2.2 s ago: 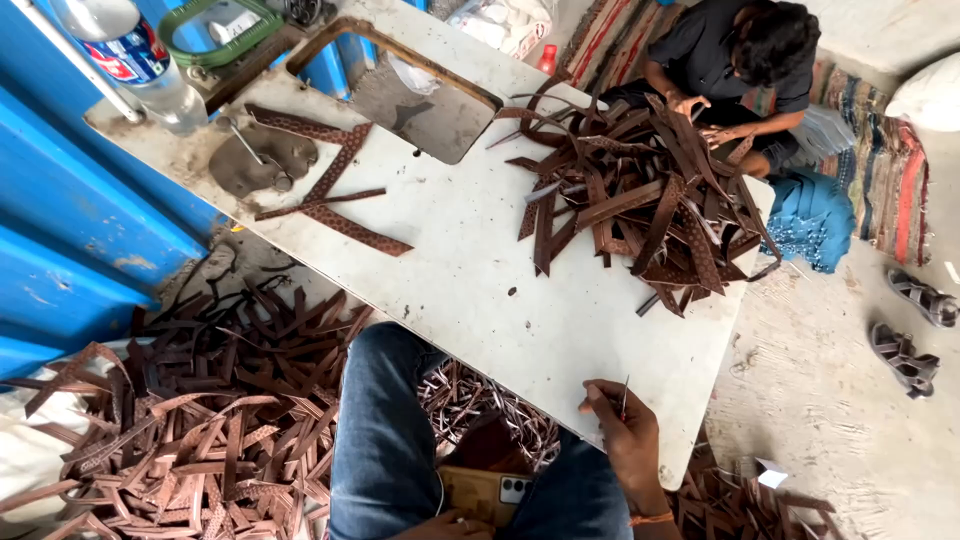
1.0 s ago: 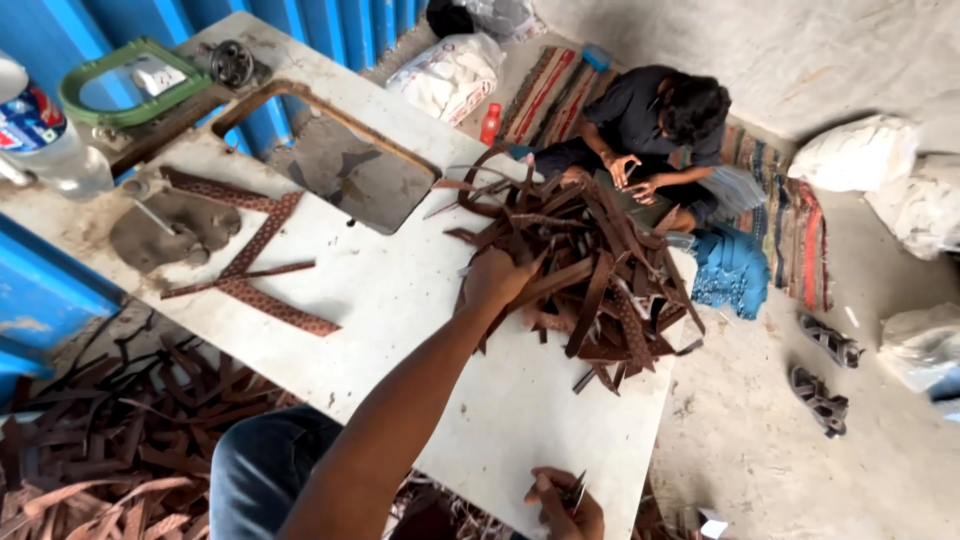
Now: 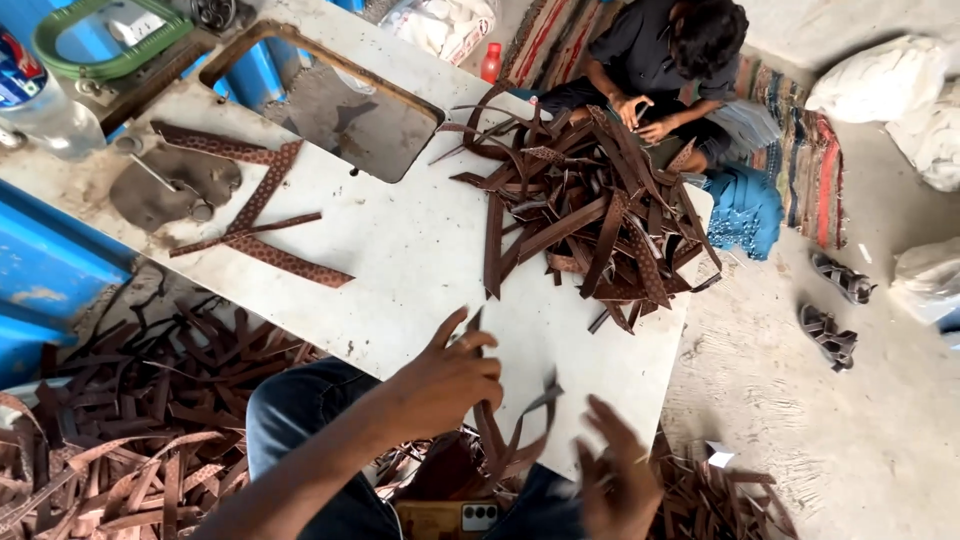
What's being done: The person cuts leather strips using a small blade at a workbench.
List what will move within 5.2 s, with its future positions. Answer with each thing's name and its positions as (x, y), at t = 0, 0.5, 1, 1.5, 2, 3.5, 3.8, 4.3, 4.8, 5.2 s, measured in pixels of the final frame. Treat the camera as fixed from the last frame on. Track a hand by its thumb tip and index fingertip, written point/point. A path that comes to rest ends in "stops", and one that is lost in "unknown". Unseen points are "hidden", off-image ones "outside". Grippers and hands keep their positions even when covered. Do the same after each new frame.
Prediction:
small metal cutting blade (snips): (607, 483) (549, 435) (556, 418) (529, 415) (528, 408) (530, 410) (523, 402) (526, 410) (519, 406) (519, 400)
brown Y-shaped leather strap: (502, 435) (506, 379) (503, 389) stops
left hand: (463, 386)/(496, 405) (499, 407)/(499, 389) (501, 415)/(493, 399) (503, 397)/(497, 398) (503, 397)/(497, 398) (502, 402)/(493, 403) (497, 417)/(493, 404) (495, 398)/(488, 397) (484, 392)/(485, 395) (490, 399)/(485, 398)
right hand: (583, 434)/(592, 405) (544, 439)/(549, 414) (546, 414)/(557, 408) (530, 400)/(527, 413) (525, 416)/(543, 425) (525, 415)/(546, 425) (519, 407)/(542, 419) (525, 416)/(544, 427) (522, 413)/(540, 427) (516, 405)/(536, 419)

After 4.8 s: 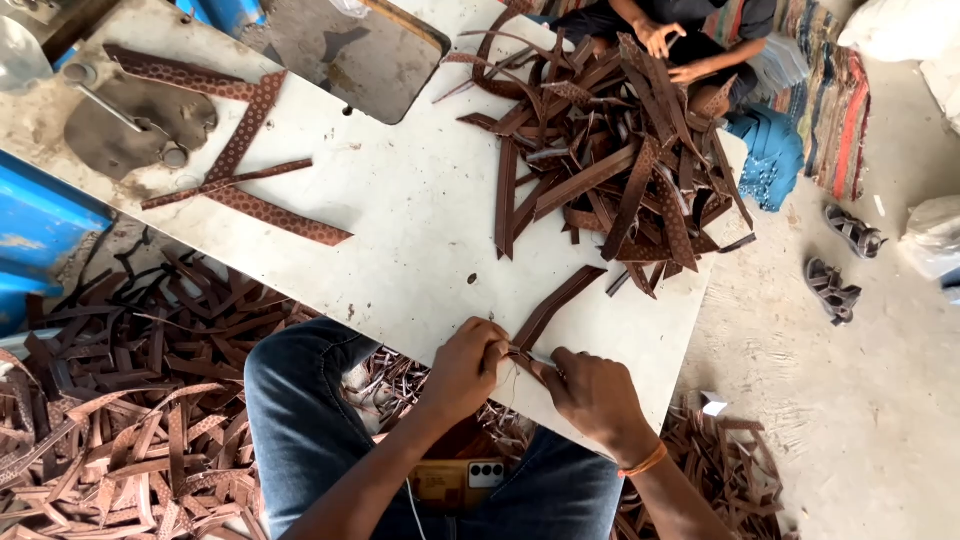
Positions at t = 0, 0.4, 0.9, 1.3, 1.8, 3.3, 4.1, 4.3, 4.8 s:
small metal cutting blade (snips): (537, 359) (537, 353) (536, 358) (536, 357) (531, 355) (546, 392) (580, 386) (383, 440) (629, 370)
brown Y-shaped leather strap: (521, 347) (521, 344) (520, 345) (519, 346) (514, 343) (499, 375) (551, 342) (340, 430) hidden
left hand: (501, 344)/(502, 346) (508, 352)/(502, 350) (499, 342)/(500, 341) (498, 343)/(502, 341) (489, 342)/(491, 343) (438, 358)/(452, 357) (328, 362)/(340, 355) (499, 436)/(506, 432) (630, 246)/(616, 247)
right hand: (541, 366)/(559, 380) (535, 357)/(555, 372) (535, 364)/(552, 371) (534, 364)/(551, 371) (528, 363)/(549, 372) (534, 396)/(535, 399) (562, 385)/(547, 379) (418, 427)/(389, 390) (609, 355)/(587, 356)

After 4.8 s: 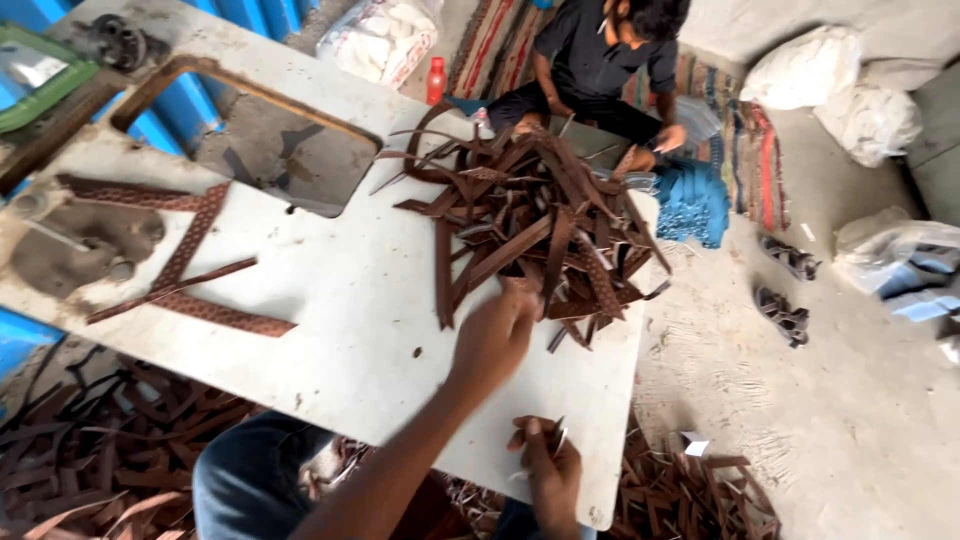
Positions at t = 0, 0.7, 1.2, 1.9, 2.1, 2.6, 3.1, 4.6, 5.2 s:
small metal cutting blade (snips): (558, 435) (556, 433) (551, 434) (516, 411) (499, 444) (504, 420) (504, 436) (482, 435) (476, 433)
brown Y-shaped leather strap: (528, 282) (482, 231) (483, 260) (473, 387) (458, 399) (446, 412) (457, 412) (459, 416) (459, 420)
left hand: (533, 314)/(523, 316) (474, 264)/(470, 260) (453, 286)/(469, 282) (467, 401)/(464, 382) (433, 420)/(451, 405) (449, 427)/(433, 407) (451, 426)/(446, 421) (448, 421)/(445, 415) (442, 426)/(443, 420)
right hand: (535, 423)/(518, 425) (529, 418)/(511, 422) (527, 418)/(509, 420) (513, 408)/(516, 385) (503, 443)/(509, 422) (506, 419)/(500, 407) (490, 429)/(488, 427) (477, 444)/(499, 459) (473, 437)/(495, 451)

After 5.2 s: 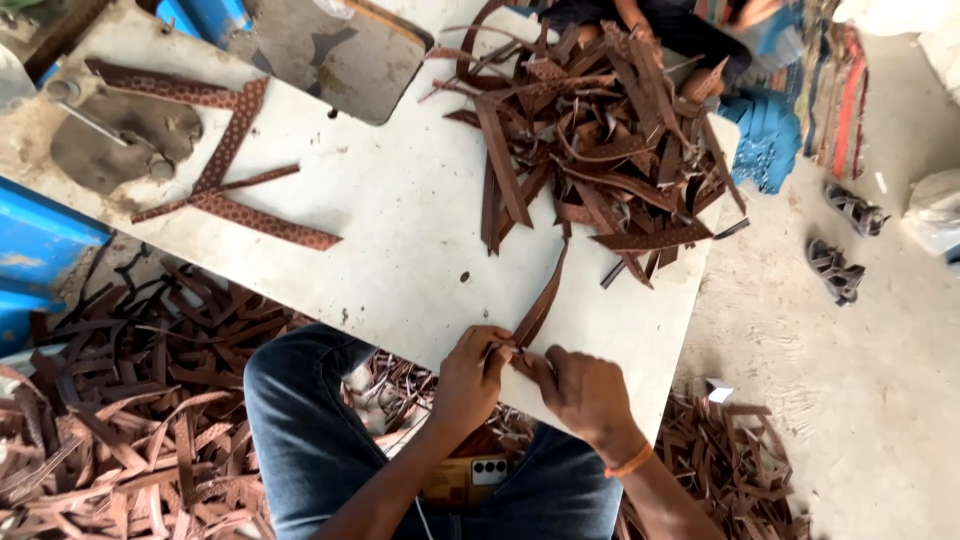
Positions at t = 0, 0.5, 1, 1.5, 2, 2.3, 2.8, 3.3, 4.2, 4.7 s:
small metal cutting blade (snips): (535, 357) (531, 356) (535, 354) (532, 351) (534, 359) (516, 383) (536, 373) (525, 355) (513, 351) (548, 369)
brown Y-shaped leather strap: (521, 343) (519, 342) (519, 342) (520, 340) (495, 342) (500, 332) (514, 339) (510, 343) (508, 342) (503, 337)
left hand: (506, 347)/(506, 342) (506, 345)/(506, 340) (503, 339)/(504, 337) (505, 340)/(506, 340) (480, 338)/(474, 338) (489, 328)/(480, 328) (492, 338)/(486, 338) (497, 346)/(492, 348) (483, 334)/(483, 340) (467, 335)/(474, 331)
right hand: (533, 361)/(552, 377) (528, 363)/(552, 379) (526, 362)/(555, 375) (524, 359)/(549, 366) (520, 363)/(537, 368) (503, 387)/(527, 402) (521, 380)/(550, 393) (520, 362)/(546, 375) (514, 362)/(540, 375) (523, 360)/(537, 366)

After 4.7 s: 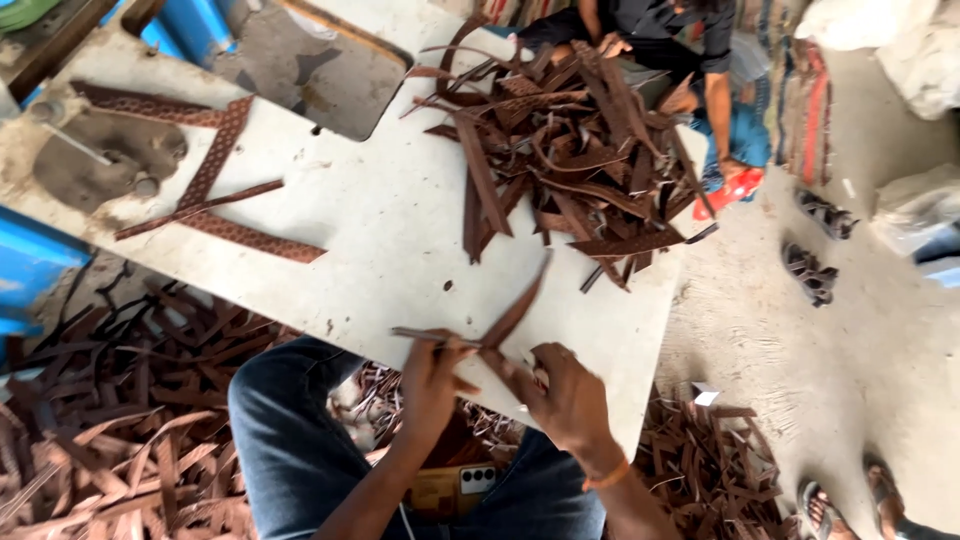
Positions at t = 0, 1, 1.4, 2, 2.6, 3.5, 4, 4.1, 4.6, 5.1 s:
small metal cutting blade (snips): (537, 375) (563, 378) (572, 379) (607, 392) (572, 358) (548, 361) (521, 365) stops
brown Y-shaped leather strap: (483, 183) (483, 183) (491, 174) (486, 342) (495, 350) (508, 349) stops
left hand: (457, 344)/(464, 341) (459, 419)/(464, 421) (486, 152)/(470, 161) (494, 358)/(492, 360) (499, 363)/(487, 352) (500, 346)/(496, 350) (503, 344)/(492, 352) stops
right hand: (512, 367)/(526, 373) (525, 381)/(516, 367) (548, 369)/(537, 369) (587, 369)/(592, 361) (540, 360)/(576, 349) (531, 371)/(539, 368) (525, 373)/(539, 384) stops

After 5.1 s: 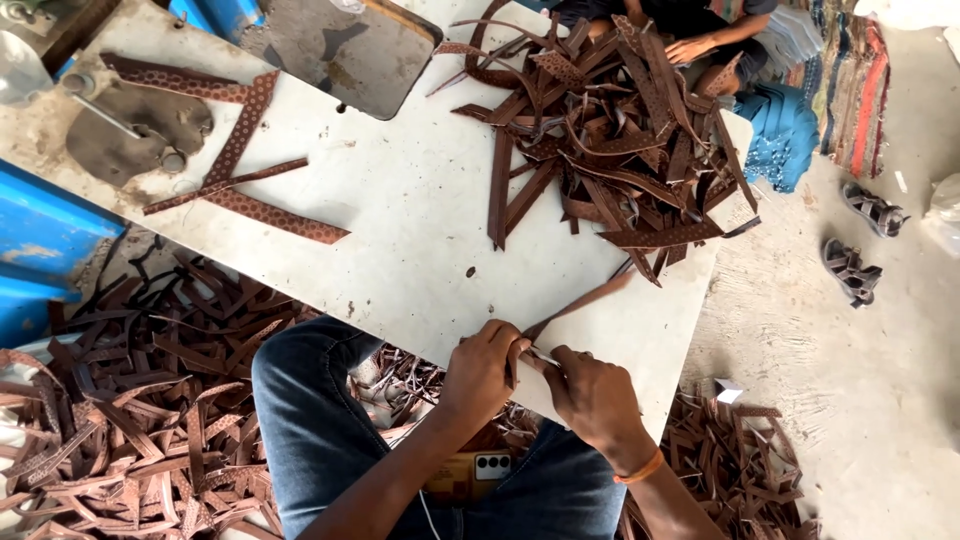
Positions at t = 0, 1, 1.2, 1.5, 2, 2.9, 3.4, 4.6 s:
small metal cutting blade (snips): (543, 357) (544, 352) (541, 354) (540, 355) (542, 355) (538, 351) (538, 347) (525, 343)
left hand: (526, 341)/(515, 346) (515, 342)/(511, 343) (515, 345)/(510, 343) (516, 345)/(510, 343) (527, 352)/(521, 341) (521, 334)/(514, 336) (518, 341)/(516, 341) (495, 328)/(490, 330)
right hand: (544, 365)/(556, 373) (544, 367)/(558, 366) (543, 366)/(559, 369) (543, 366)/(562, 373) (538, 360)/(549, 363) (539, 359)/(559, 376) (537, 353)/(555, 365) (523, 352)/(540, 362)

